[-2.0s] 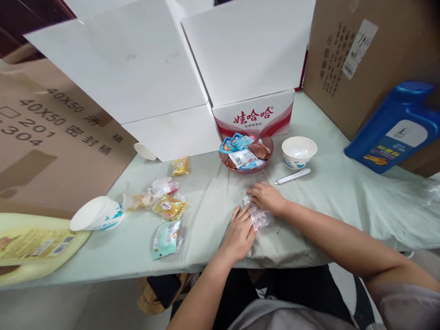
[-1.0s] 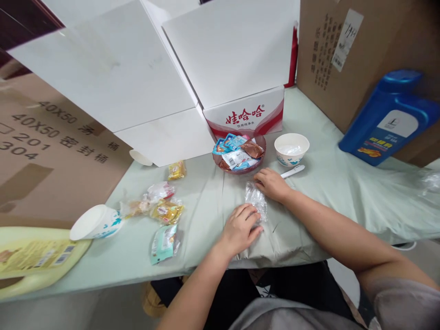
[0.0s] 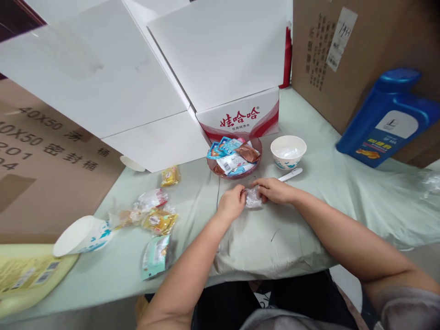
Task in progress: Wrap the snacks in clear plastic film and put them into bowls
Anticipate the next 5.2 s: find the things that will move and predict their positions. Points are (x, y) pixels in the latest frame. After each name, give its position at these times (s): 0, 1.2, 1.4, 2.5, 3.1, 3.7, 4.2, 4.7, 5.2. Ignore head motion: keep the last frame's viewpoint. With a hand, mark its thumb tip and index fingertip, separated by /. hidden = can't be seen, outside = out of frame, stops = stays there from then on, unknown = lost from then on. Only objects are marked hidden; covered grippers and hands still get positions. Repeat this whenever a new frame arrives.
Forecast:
clear plastic film: (253, 196) (246, 197) (283, 148) hidden hidden hidden hidden hidden hidden
clear plastic film: hidden hidden hidden hidden (250, 212) (258, 208) (248, 205) (250, 211) (250, 227)
mint green and red snack packets: (157, 257) (157, 257) (157, 257) (163, 252) (251, 216) (257, 211) (257, 202) stops
left hand: (243, 193)/(246, 192) (231, 192)/(234, 190) (234, 192)/(237, 192) (168, 252)/(163, 242) (236, 192)/(237, 194) (260, 220)/(259, 197) (227, 200)/(228, 201) (242, 208)/(242, 204) (240, 221)/(242, 221)
right hand: (258, 189)/(249, 189) (258, 192)/(249, 197) (285, 153)/(277, 150) (278, 187)/(273, 187) (269, 203)/(256, 203) (264, 201)/(256, 192) (298, 174)/(289, 169) (267, 197)/(268, 182) (273, 213)/(275, 215)

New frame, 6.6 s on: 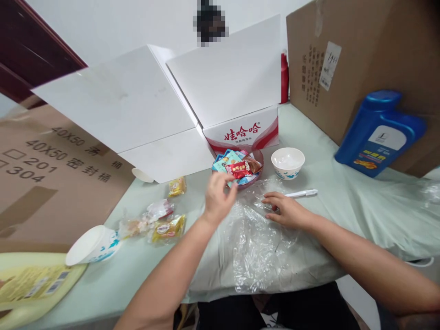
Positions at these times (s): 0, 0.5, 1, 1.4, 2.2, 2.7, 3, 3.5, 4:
clear plastic film: (256, 240) (249, 236) (257, 255) (251, 248) (256, 243) (257, 237) (252, 237) (252, 236) (263, 239)
left hand: (236, 184)/(235, 180) (227, 285)/(236, 280) (212, 260)/(217, 257) (209, 243)/(206, 234) (232, 282)/(237, 270) (216, 244)/(216, 238) (214, 236)/(209, 223) (253, 255)/(251, 238) (271, 270)/(272, 256)
right hand: (268, 216)/(261, 204) (294, 266)/(279, 235) (303, 249)/(296, 238) (289, 230)/(283, 217) (302, 269)/(286, 249) (296, 225)/(291, 222) (285, 224)/(284, 211) (291, 268)/(283, 227) (306, 277)/(296, 283)

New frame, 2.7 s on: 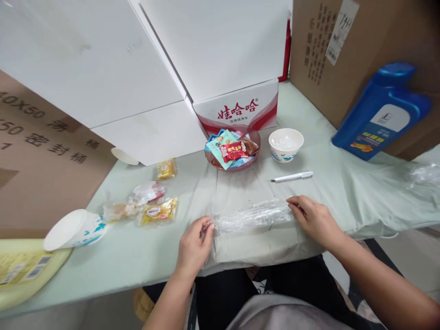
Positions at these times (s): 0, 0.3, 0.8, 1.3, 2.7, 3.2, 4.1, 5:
clear plastic film: (252, 217) (248, 217) (247, 217) (258, 219) (237, 197) (245, 192) (237, 194) (279, 145)
left hand: (211, 225)/(211, 220) (208, 218)/(203, 205) (248, 235)/(246, 219) (266, 247)/(266, 235) (235, 199)/(237, 193) (231, 196)/(235, 181) (230, 195)/(229, 197) (228, 203)/(229, 197)
right hand: (291, 205)/(286, 203) (280, 205)/(280, 192) (283, 244)/(277, 208) (300, 251)/(291, 258) (250, 214)/(248, 212) (247, 186)/(246, 184) (244, 196)/(241, 197) (276, 143)/(278, 143)

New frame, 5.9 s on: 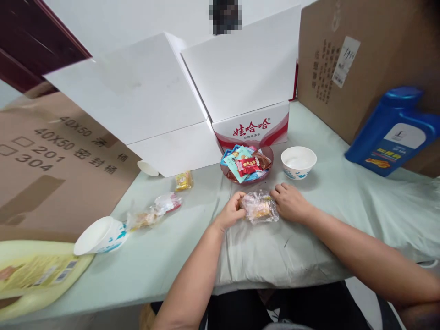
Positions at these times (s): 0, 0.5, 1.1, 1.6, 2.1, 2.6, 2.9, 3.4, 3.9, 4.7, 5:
clear plastic film: (260, 205) (253, 206) (240, 206) (259, 198) (261, 201) (252, 223) (252, 227) (250, 219) (254, 226) (251, 210) (256, 221)
yellow snack packet: (261, 210) (256, 208) (253, 207) (260, 207) (260, 211) (257, 215) (252, 212) (220, 164) (226, 163) stops
left hand: (249, 211)/(249, 199) (241, 205)/(245, 193) (212, 197)/(212, 194) (227, 198)/(229, 197) (248, 220)/(252, 223) (258, 227)/(258, 205) (251, 223)/(252, 208) (222, 160)/(219, 165) (227, 177)/(221, 166) (243, 254)/(244, 250) (228, 234)/(225, 242)
right hand: (277, 201)/(274, 198) (279, 210)/(266, 207) (268, 212)/(262, 210) (285, 180)/(281, 177) (285, 180)/(281, 179) (263, 221)/(257, 204) (276, 231)/(259, 199) (275, 226)/(262, 207) (279, 236)/(261, 207) unknown

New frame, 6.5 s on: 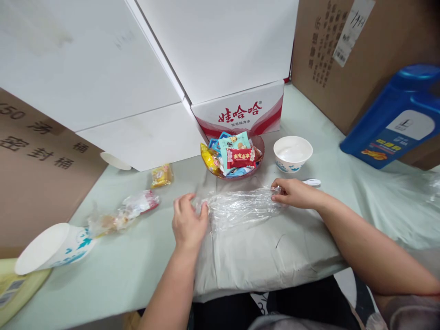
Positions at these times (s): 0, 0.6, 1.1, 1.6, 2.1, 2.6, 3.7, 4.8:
clear plastic film: (241, 207) (248, 211) (245, 215) (245, 215) (244, 213) (246, 211) (252, 206) (239, 208)
left hand: (202, 203)/(195, 197) (246, 234)/(255, 218) (222, 212)/(217, 197) (215, 208)/(213, 199) (218, 209)/(212, 195) (215, 209)/(210, 195) (229, 210)/(229, 199) (204, 234)/(210, 235)
right hand: (273, 198)/(273, 193) (271, 198)/(266, 182) (276, 213)/(270, 187) (273, 189)/(272, 190) (270, 201)/(270, 201) (275, 183)/(275, 185) (279, 182)/(280, 182) (289, 212)/(285, 215)

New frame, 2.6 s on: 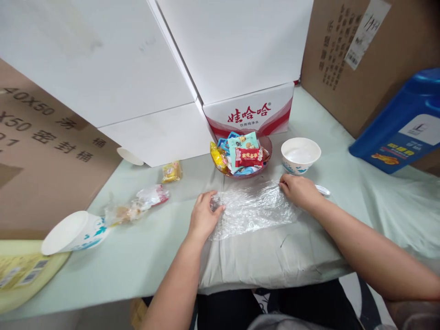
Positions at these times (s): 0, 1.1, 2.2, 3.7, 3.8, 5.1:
clear plastic film: (252, 210) (258, 204) (246, 206) (241, 204) (249, 208) (263, 205)
left hand: (221, 206)/(217, 192) (235, 207)/(236, 196) (211, 228)/(216, 230) (275, 235)/(266, 208) (284, 244)/(275, 217) (252, 194)/(251, 198)
right hand: (282, 184)/(281, 186) (285, 183)/(286, 183) (295, 212)/(290, 215) (282, 210)/(282, 210) (285, 228)/(285, 224) (274, 208)/(275, 214)

